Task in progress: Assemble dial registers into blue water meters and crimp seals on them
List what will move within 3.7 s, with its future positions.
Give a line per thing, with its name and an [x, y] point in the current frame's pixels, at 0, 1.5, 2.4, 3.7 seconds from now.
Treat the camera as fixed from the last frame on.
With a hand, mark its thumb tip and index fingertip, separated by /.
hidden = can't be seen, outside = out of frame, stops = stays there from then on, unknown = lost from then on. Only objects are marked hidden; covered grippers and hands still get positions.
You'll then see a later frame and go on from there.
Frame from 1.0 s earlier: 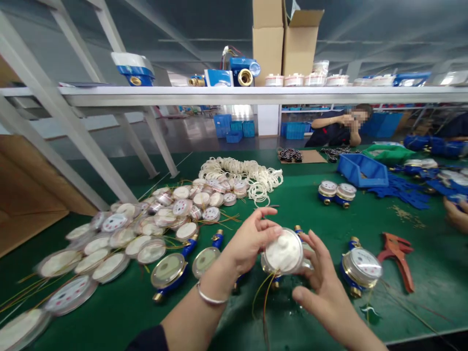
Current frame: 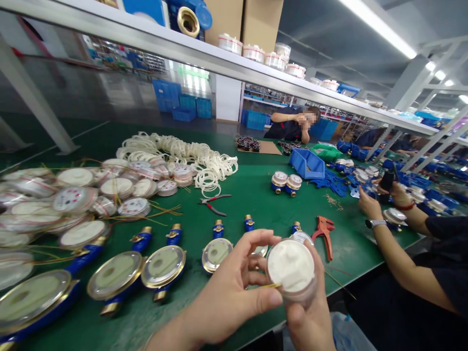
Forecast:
clear round dial register with wires: [291, 270] [256, 241] [254, 247] [261, 242]
left hand: [283, 301]/[276, 243] [237, 308]/[244, 313] [238, 308]/[244, 314] [238, 312]/[240, 320]
right hand: [303, 310]/[305, 245] [260, 247]/[248, 232] [264, 256]/[247, 242] [266, 251]/[255, 234]

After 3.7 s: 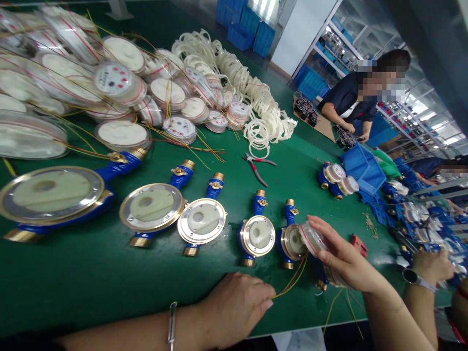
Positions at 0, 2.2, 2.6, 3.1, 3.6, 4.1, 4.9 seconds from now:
clear round dial register with wires: [179, 129] [459, 345] outside outside outside [346, 295] [274, 234]
right hand: [319, 255]/[310, 227] outside/[384, 323] outside/[457, 339] outside/[442, 341] outside [381, 305]/[355, 257] [272, 229]/[267, 213]

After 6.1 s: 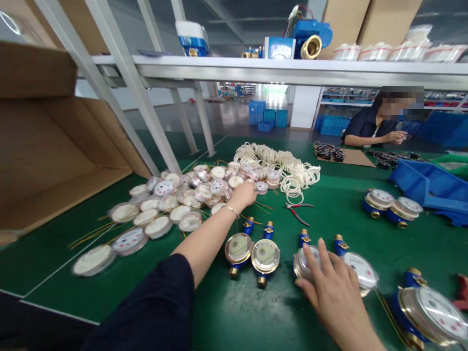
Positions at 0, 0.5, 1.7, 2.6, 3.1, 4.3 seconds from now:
clear round dial register with wires: [249, 185] [250, 181] [398, 319] [381, 308] [362, 303] [265, 250]
left hand: [262, 194]/[259, 191] [257, 183]/[254, 181] outside/[435, 324] [417, 331]/[368, 305] outside/[345, 313] [259, 292]/[265, 291]
right hand: [302, 272]/[305, 244] [341, 315]/[350, 290] outside/[401, 280] [407, 306]/[351, 288] [398, 306]/[346, 282] [253, 258]/[257, 229]

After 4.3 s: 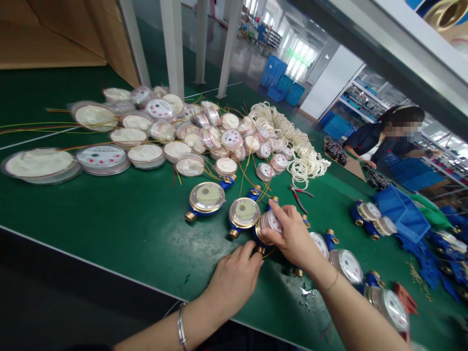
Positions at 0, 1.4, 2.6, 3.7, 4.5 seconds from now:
clear round dial register with wires: [271, 224] [286, 223] stops
clear round dial register with wires: hidden hidden outside [258, 201] [243, 208]
right hand: [264, 229]/[271, 202] [384, 236]/[385, 207] outside/[461, 300] [259, 186]/[251, 185] [222, 212]/[240, 191]

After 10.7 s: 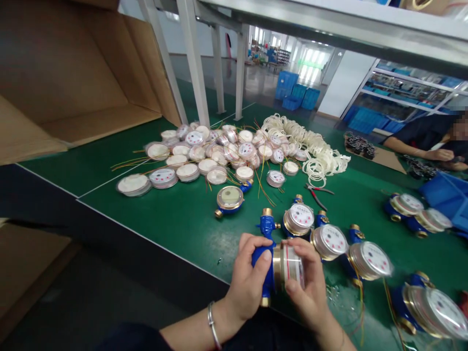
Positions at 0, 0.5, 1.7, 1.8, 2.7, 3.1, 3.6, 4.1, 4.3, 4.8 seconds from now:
clear round dial register with wires: [292, 268] [313, 289] [337, 296] [338, 294] [344, 294] [342, 297] [346, 307] [281, 240] [259, 216] [268, 197]
blue and brass water meter body: [267, 268] [282, 283] [282, 279] [284, 278] [297, 280] [300, 284] [307, 294] [264, 240] [251, 223] [262, 207]
left hand: [268, 251]/[271, 245] [278, 287]/[288, 272] [270, 274]/[279, 264] [269, 271]/[278, 263] [291, 289]/[299, 272] [294, 289]/[304, 273] [301, 300]/[312, 282] [256, 221]/[263, 223] [251, 203]/[256, 207] [258, 191]/[260, 187]
right hand: [288, 282]/[294, 248] [310, 310]/[306, 264] [363, 318]/[341, 268] [365, 318]/[343, 267] [350, 320]/[339, 268] [343, 320]/[337, 268] [341, 327]/[339, 275] [271, 259]/[284, 213] [256, 228]/[257, 198] [262, 210]/[259, 194]

